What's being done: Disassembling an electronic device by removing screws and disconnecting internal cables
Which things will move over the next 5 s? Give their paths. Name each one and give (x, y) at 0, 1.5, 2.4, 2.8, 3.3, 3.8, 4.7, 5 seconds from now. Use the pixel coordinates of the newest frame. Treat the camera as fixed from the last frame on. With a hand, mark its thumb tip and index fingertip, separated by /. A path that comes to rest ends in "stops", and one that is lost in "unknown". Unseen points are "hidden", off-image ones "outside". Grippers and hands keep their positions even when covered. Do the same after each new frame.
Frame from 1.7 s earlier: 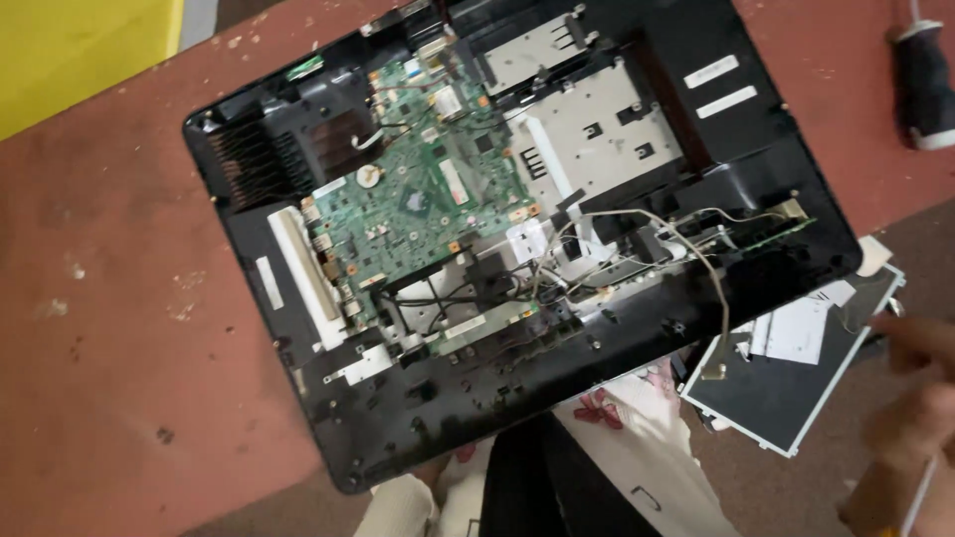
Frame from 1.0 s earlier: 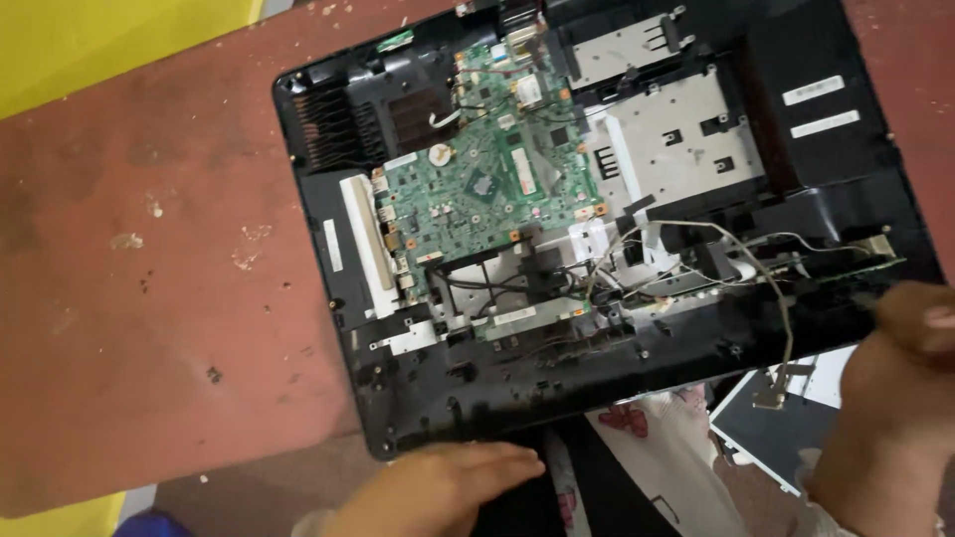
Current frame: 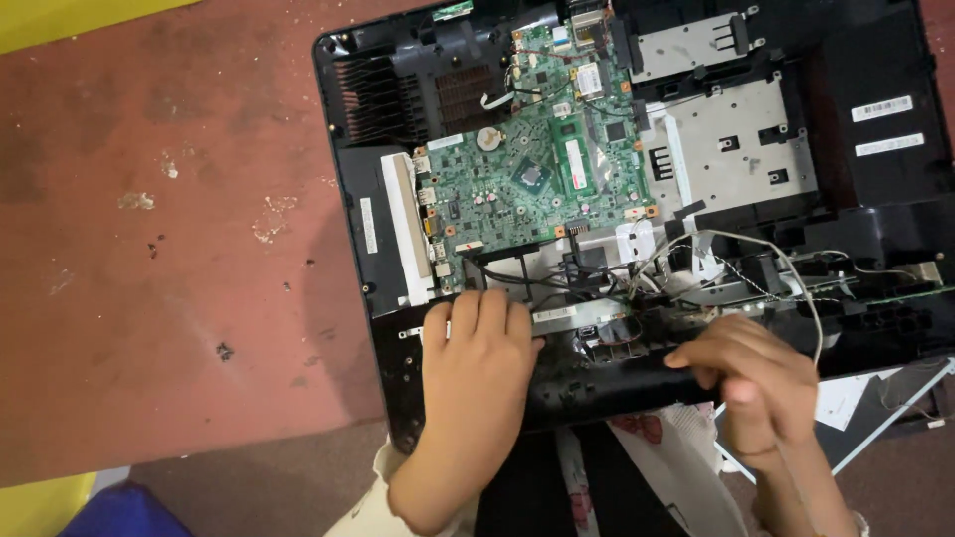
screwdriver with translucent orange handle: (797, 492) (566, 419) (612, 371) (738, 277) (759, 275) (767, 280) (553, 293) (632, 203)
right hand: (735, 383)/(673, 365) (592, 359)/(650, 272) (719, 398)/(682, 353) (859, 336)/(814, 297) (887, 352)/(827, 300) (852, 344)/(826, 317) (657, 336)/(611, 300) (737, 261)/(716, 209)

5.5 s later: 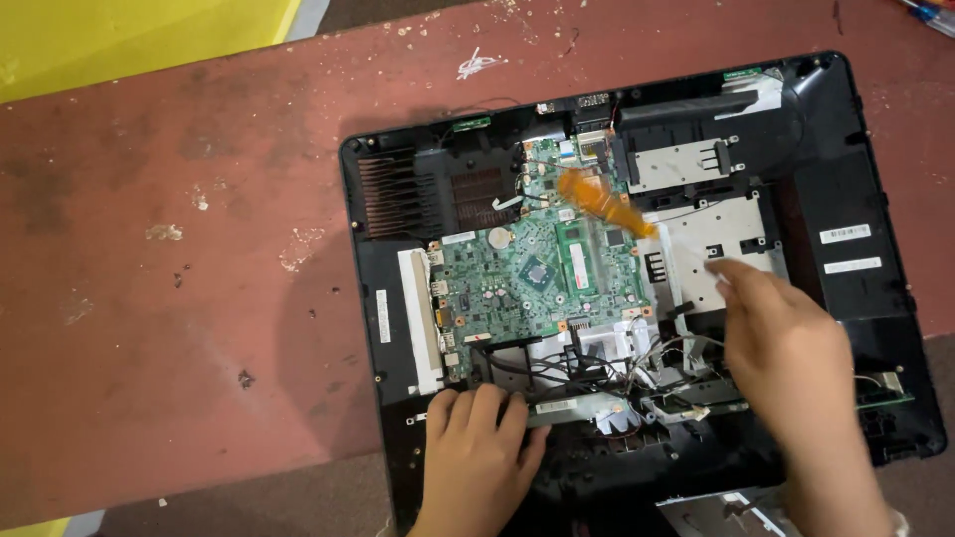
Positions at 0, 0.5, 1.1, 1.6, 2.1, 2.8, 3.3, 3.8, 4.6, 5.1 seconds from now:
screwdriver with translucent orange handle: (649, 233) (591, 262) (652, 243) (650, 245) (737, 509) (858, 364) (910, 281) (918, 280) stops
right hand: (732, 299)/(713, 267) (703, 320)/(651, 269) (733, 322)/(696, 260) (741, 319)/(708, 265) (786, 506)/(741, 474) outside outside outside (776, 484)/(774, 486) (859, 464)/(854, 462)

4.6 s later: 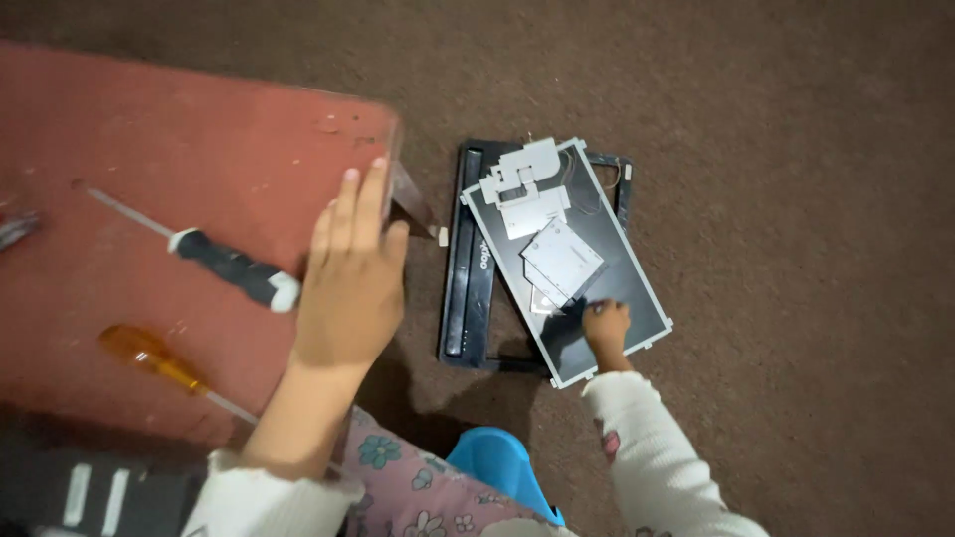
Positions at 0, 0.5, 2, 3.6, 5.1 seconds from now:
multicolored wire cable with white connectors: (600, 175) (600, 175) (429, 526) outside outside
left hand: (384, 251)/(404, 224) (411, 249)/(423, 214) outside outside outside
right hand: (590, 305)/(596, 301) (589, 237)/(590, 233) unknown

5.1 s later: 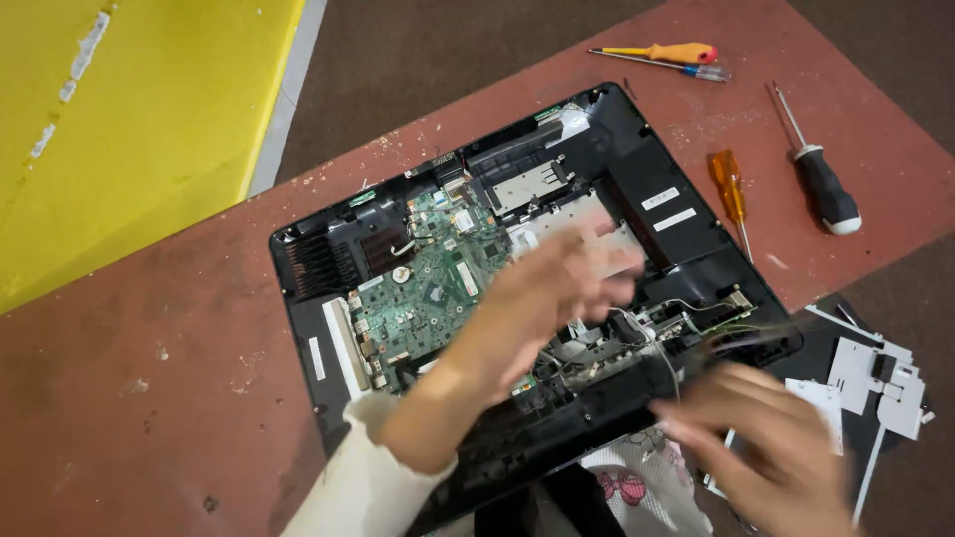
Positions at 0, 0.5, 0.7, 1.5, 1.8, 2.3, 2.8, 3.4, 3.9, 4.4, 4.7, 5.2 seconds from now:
multicolored wire cable with white connectors: (724, 346) (696, 336) (692, 338) (645, 324) (645, 340) (652, 369) (655, 364) (650, 359) stops
left hand: (575, 268)/(585, 232) (563, 394)/(581, 381) (562, 395)/(575, 386) (550, 413)/(555, 408) (535, 410)/(546, 401) (501, 413)/(491, 377) (520, 405)/(499, 390) (517, 402)/(498, 389) (515, 399)/(498, 390) (513, 395)/(497, 393) (501, 392)/(495, 397) (502, 389)/(497, 398)
right hand: (668, 426)/(666, 418) (580, 402)/(571, 395) (577, 420)/(571, 392) (575, 409)/(582, 440) (565, 415)/(564, 404) (529, 413)/(527, 402) (528, 405)/(527, 399) (526, 407)/(525, 406) (527, 407)/(527, 407) (526, 408)/(526, 408) (526, 408)/(525, 404) (528, 399)/(515, 372)

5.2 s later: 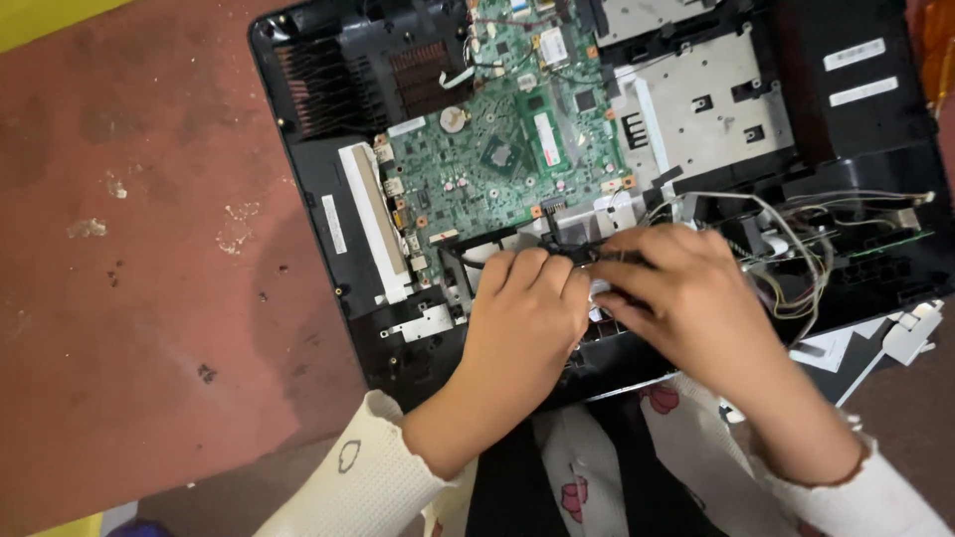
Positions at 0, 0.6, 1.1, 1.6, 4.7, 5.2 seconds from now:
multicolored wire cable with white connectors: (800, 283) (804, 283) (802, 283) (797, 335) stops
silver optical drive with black bezel: (825, 349) (825, 349) (825, 349) (825, 349) outside outside
left hand: (579, 292)/(570, 303) (593, 306)/(575, 287) (591, 308)/(572, 299) (591, 316)/(594, 288) (824, 360)/(829, 334) (904, 354)/outside
right hand: (604, 305)/(594, 272) (606, 297)/(597, 283) (601, 311)/(594, 287) (660, 355)/(642, 364) (916, 384)/(909, 377) outside

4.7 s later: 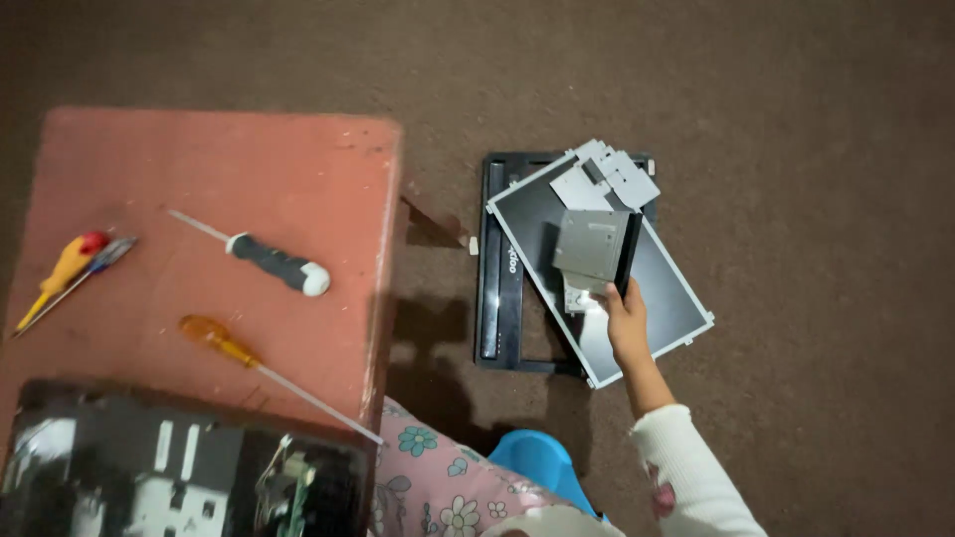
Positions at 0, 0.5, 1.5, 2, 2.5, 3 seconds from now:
open black computer chassis with green motherboard: (172, 485) (172, 485) (314, 532) stops
silver optical drive with black bezel: (597, 251) outside outside outside outside outside
left hand: (433, 509)/(414, 490) (411, 500)/(351, 462) (284, 519)/(298, 516) (277, 528)/outside (291, 533)/outside outside
right hand: (613, 282)/(614, 271) (525, 394)/(518, 320) (273, 377)/(267, 375) (230, 400)/(217, 356) (181, 426)/(177, 382) (156, 450)/(173, 393)

